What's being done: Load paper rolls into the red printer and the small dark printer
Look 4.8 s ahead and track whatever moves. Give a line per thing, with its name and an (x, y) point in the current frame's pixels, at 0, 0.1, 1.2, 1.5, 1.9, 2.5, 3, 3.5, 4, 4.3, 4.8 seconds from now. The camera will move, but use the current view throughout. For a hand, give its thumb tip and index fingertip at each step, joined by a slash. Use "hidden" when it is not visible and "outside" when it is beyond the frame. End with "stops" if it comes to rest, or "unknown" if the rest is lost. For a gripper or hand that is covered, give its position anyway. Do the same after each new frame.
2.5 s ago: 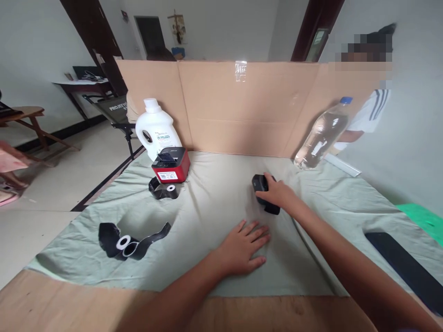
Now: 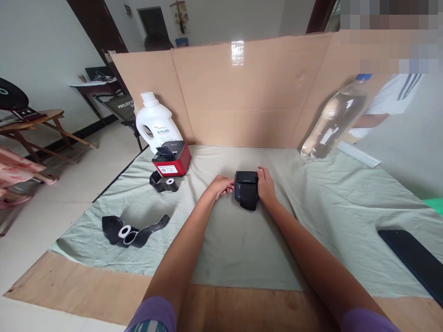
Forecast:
black paper roll with white core: (169, 184) (169, 184) (169, 184) (169, 184) (169, 184) (169, 184) (169, 184) (169, 184) (169, 184) (170, 185) (225, 174)
black paper roll with long tail: hidden hidden hidden hidden (247, 177) (214, 168) (120, 204) (129, 200) (150, 210) (154, 206) (154, 206)
right hand: (261, 170)/(257, 167) (261, 170)/(257, 168) (261, 169)/(256, 166) (260, 169)/(252, 165) (261, 169)/(253, 166) (260, 169)/(253, 166) (260, 169)/(253, 166) (259, 169)/(253, 166) (259, 168)/(253, 166) (260, 169)/(253, 166) (245, 168)/(239, 160)

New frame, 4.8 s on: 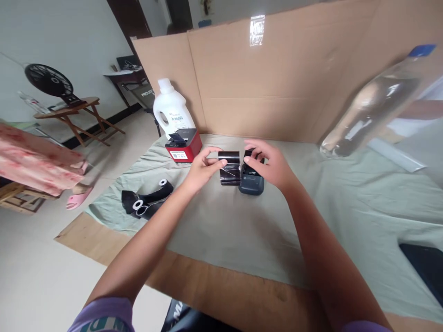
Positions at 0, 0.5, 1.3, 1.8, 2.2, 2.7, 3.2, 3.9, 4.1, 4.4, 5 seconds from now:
small dark printer: (252, 178) (252, 178) (249, 172) (250, 173) (251, 173) (250, 177) (249, 180) (248, 179) (248, 179) (247, 177) (340, 174)
black paper roll with white core: (229, 162) (254, 173) (252, 177) (251, 175) (251, 175) (251, 178) hidden hidden hidden hidden hidden
left hand: (226, 160)/(220, 153) (257, 195)/(245, 176) (254, 192)/(250, 179) (254, 192)/(253, 182) (254, 194)/(258, 194) (250, 198)/(260, 196) (250, 199)/(260, 198) (250, 199)/(261, 198) (250, 199)/(260, 198) (250, 201)/(260, 203) (260, 220)/(272, 206)
right hand: (250, 158)/(245, 149) (259, 164)/(260, 163) (253, 171)/(251, 169) (255, 172)/(256, 169) (256, 164)/(269, 154) (261, 159)/(259, 157) (256, 171)/(254, 162) (253, 172)/(254, 163) (249, 171)/(258, 162) (238, 183)/(258, 162) (330, 177)/(352, 162)

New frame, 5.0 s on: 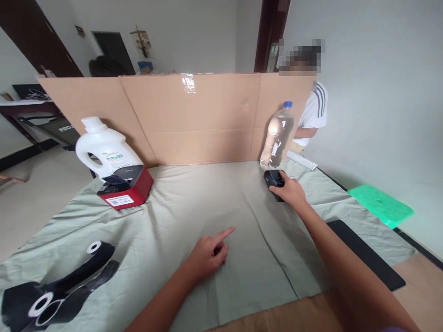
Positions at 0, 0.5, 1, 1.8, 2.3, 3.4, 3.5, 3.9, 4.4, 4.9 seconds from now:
red printer with black lid: (126, 187) (126, 187) (126, 187) (126, 187) (132, 188) (208, 209) stops
small dark printer: (275, 183) (284, 176) (282, 176) stops
left hand: (225, 247)/(234, 228) (230, 240)/(237, 231) (277, 171)/(274, 169) (73, 181)/(76, 187) (112, 187)/(119, 187) (188, 223)/(182, 203) (188, 222)/(183, 202) (187, 223)/(183, 202) (188, 224)/(188, 216) (191, 223)/(187, 218)
right hand: (270, 186)/(279, 171) (278, 180)/(295, 168) (278, 181)/(296, 171) (178, 195)/(180, 176) (121, 201)/(142, 169) (203, 231)/(222, 197) (203, 231)/(224, 196) (203, 231)/(224, 197) (205, 231)/(221, 199) (205, 231)/(221, 199)

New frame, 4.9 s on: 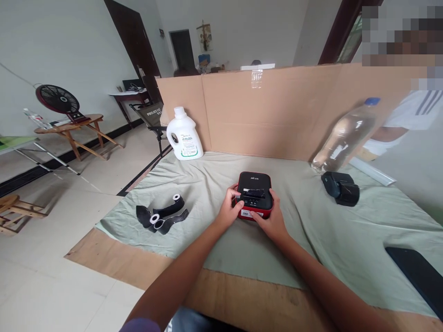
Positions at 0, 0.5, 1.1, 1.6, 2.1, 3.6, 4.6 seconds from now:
black paper roll with short tail: hidden hidden hidden hidden hidden (250, 187) (177, 185)
right hand: (253, 211)/(270, 189) (253, 211)/(270, 189) (252, 212)/(270, 189) (253, 210)/(270, 188) (252, 210)/(273, 186) (252, 191)/(251, 192) (182, 185)/(183, 180)

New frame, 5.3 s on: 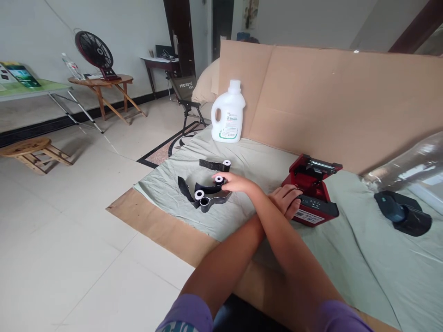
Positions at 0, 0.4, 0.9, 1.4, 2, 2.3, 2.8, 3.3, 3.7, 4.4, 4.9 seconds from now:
red printer with black lid: (311, 194) (313, 193) (312, 195) (312, 194) (311, 194) (313, 194) (317, 194) (326, 200) (326, 200) (320, 194) (321, 196)
black paper roll with crinkled tail: (197, 195) (197, 195) (197, 195) (197, 195) (197, 190) (207, 177) (254, 178) (317, 182) (318, 194) (310, 194) (310, 196)
left hand: (299, 200)/(306, 193) (299, 201)/(305, 193) (301, 201)/(303, 193) (300, 201)/(302, 193) (299, 201)/(302, 192) (300, 202)/(303, 193) (294, 195)/(298, 194) (289, 197)/(284, 197) (299, 208)/(307, 199) (299, 207)/(310, 207) (303, 208)/(314, 207)
right hand: (223, 190)/(212, 181) (219, 184)/(221, 181) (208, 200)/(205, 194) (202, 204)/(201, 189) (200, 198)/(203, 194) (212, 177)/(210, 172) (255, 180)/(250, 176) (344, 178)/(331, 173) (322, 188)/(313, 174) (310, 189)/(301, 183) (308, 189)/(300, 186)

